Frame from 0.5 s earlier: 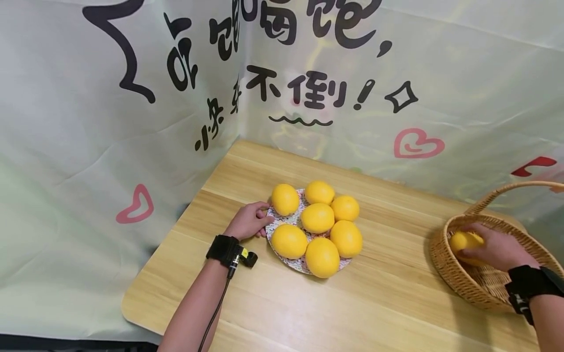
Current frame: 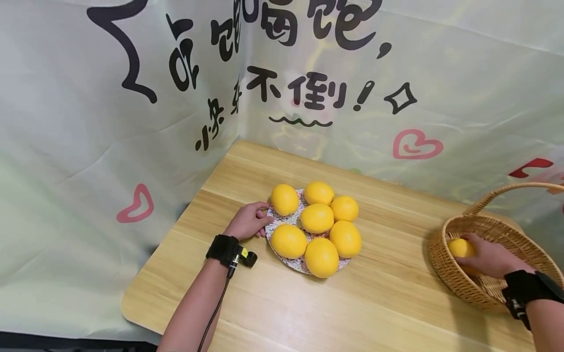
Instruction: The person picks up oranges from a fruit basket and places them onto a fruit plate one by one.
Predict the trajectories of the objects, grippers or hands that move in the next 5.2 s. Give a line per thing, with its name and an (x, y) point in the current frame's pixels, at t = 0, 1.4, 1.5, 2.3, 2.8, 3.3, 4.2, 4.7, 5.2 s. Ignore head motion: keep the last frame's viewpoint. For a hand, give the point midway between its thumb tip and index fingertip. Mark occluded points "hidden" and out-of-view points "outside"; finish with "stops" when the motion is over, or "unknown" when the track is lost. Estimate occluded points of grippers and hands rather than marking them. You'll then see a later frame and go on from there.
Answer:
yellow-orange orange: (463, 251) (414, 219) (410, 218) (385, 222) (367, 223) (351, 227) (331, 227) (327, 224) (327, 224)
right hand: (466, 247) (412, 217) (406, 217) (380, 221) (362, 223) (347, 226) (327, 228) (323, 224) (322, 223)

